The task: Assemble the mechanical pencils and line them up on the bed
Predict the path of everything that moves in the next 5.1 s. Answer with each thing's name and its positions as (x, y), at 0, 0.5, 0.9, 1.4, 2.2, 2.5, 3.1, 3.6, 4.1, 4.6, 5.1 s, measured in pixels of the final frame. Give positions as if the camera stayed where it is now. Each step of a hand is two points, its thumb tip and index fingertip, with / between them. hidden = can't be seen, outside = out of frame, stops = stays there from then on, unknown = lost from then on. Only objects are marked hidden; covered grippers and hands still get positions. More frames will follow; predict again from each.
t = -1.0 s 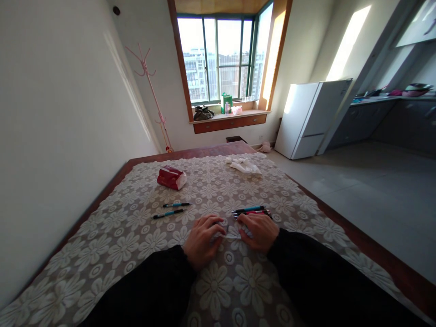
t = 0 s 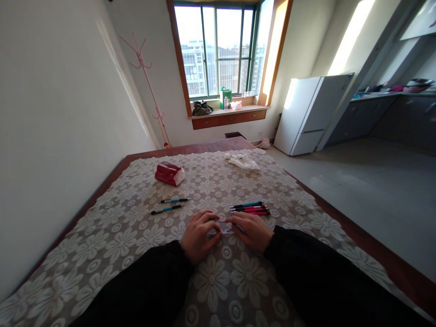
thin white refill tube: (228, 233) (232, 230) (231, 231) (230, 233) (230, 234) (231, 235) (226, 222) stops
left hand: (219, 234)/(220, 233) (219, 233)/(220, 233) (219, 231)/(220, 231) (218, 233)/(221, 233) (215, 236)/(221, 233) (220, 236)/(221, 235) (215, 225)/(216, 226) (213, 223)/(214, 225) (217, 225)/(220, 225) stops
right hand: (234, 226)/(227, 224) (241, 223)/(233, 224) (246, 223)/(233, 223) (240, 224)/(234, 221) (237, 221)/(237, 223) (241, 220)/(238, 222) (236, 218)/(236, 218) (238, 218)/(237, 219) (236, 220)/(237, 222) (236, 221)/(234, 221) (248, 216)/(243, 216)

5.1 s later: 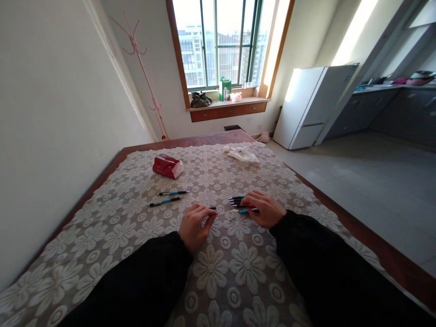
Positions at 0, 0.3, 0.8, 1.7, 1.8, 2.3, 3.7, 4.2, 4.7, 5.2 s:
teal pencil barrel: (245, 211) (243, 212) (242, 208) (240, 210) (239, 210) (244, 222) (244, 214) (243, 218) stops
thin white refill tube: (225, 213) (225, 212) (225, 212) (225, 213) (225, 213) (226, 222) stops
right hand: (247, 208)/(241, 207) (247, 210)/(244, 211) (247, 208)/(241, 208) (245, 210)/(238, 210) (246, 210)/(238, 210) (243, 228)/(241, 223) (239, 218)/(237, 213) (241, 223)/(238, 218) (241, 221)/(238, 220) (239, 219)/(237, 218)

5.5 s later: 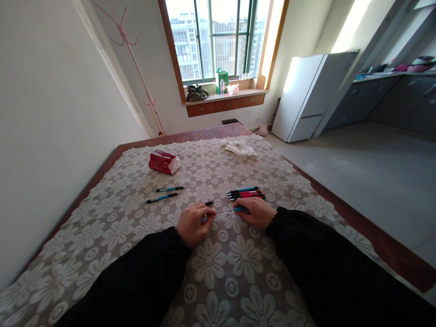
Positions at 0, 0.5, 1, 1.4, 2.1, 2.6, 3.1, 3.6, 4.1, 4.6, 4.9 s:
teal pencil barrel: (240, 210) (240, 211) (239, 212) (239, 211) (245, 207) (242, 214) (233, 217) (226, 216) stops
right hand: (236, 213)/(234, 211) (237, 215)/(235, 210) (237, 214)/(234, 212) (237, 215)/(235, 213) (244, 210)/(240, 207) (243, 215)/(239, 215) (231, 218)/(229, 218) (225, 220)/(221, 218) (224, 220)/(230, 218) (226, 218)/(228, 215) (226, 219)/(226, 214)

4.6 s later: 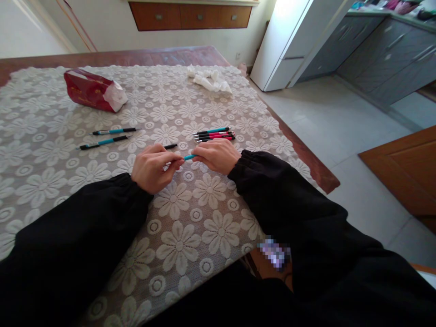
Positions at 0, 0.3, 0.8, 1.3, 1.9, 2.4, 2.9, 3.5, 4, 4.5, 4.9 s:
teal pencil barrel: (190, 157) (189, 157) (191, 158) (190, 159) (189, 159) (207, 134) (207, 131) (204, 139) (204, 141) stops
left hand: (182, 161)/(182, 161) (182, 160)/(182, 161) (183, 161)/(181, 161) (180, 159)/(180, 160) (182, 158)/(181, 157) (180, 156)/(185, 148) (188, 166)/(198, 159) (188, 162)/(187, 161) (191, 162)/(192, 158) (172, 147)/(174, 148) (164, 144)/(167, 147)
right hand: (192, 159)/(194, 158) (191, 160)/(192, 156) (191, 159)/(194, 158) (191, 163)/(198, 161) (190, 161)/(195, 161) (205, 134)/(202, 142) (203, 133)/(200, 136) (200, 142)/(197, 142) (200, 143)/(197, 143) (201, 143)/(197, 143) (201, 145)/(198, 146)

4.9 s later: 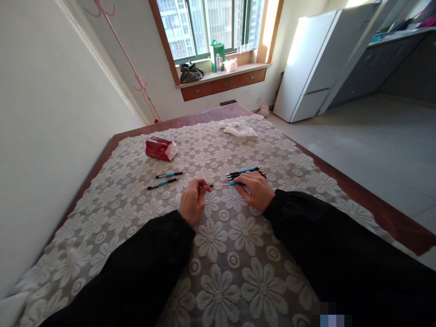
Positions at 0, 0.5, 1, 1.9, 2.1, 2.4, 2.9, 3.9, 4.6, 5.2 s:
thin white refill tube: (222, 184) (222, 185) (222, 185) (223, 188) (223, 188) (223, 189) (227, 183) (237, 170) (225, 186) (223, 188)
left hand: (205, 185)/(206, 187) (205, 186)/(206, 188) (206, 187)/(207, 189) (210, 191)/(211, 192) (211, 191)/(212, 192) (215, 192)/(216, 192) (207, 190)/(210, 186) (210, 190)/(214, 186) (203, 187)/(209, 184) (204, 188)/(210, 184)

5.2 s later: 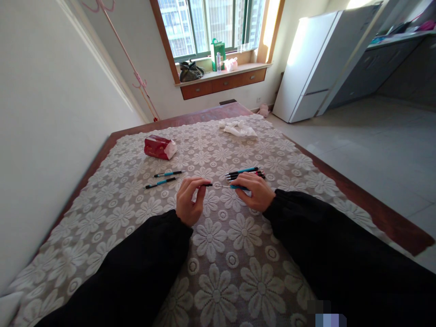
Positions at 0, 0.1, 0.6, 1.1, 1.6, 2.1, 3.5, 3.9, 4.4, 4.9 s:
teal pencil barrel: (238, 187) (238, 187) (232, 191) (230, 188) (232, 188) (231, 188) (236, 189) (238, 189) (236, 190) (234, 191)
black pencil grip section: (206, 184) (208, 185) (217, 195) (224, 190) (222, 190) (221, 190) (223, 191) stops
left hand: (204, 187)/(210, 184) (205, 188)/(211, 184) (219, 197)/(221, 192) (227, 193)/(226, 190) (226, 192)/(227, 187) (228, 192)/(228, 187) (227, 193)/(229, 189) stops
right hand: (236, 189)/(230, 189) (236, 189)/(230, 189) (231, 192)/(227, 191) (232, 189)/(228, 189) (232, 189)/(229, 189) (232, 189)/(231, 187) (233, 193)/(232, 189) (234, 192)/(235, 190) (233, 195)/(232, 188) (235, 190)/(240, 194)

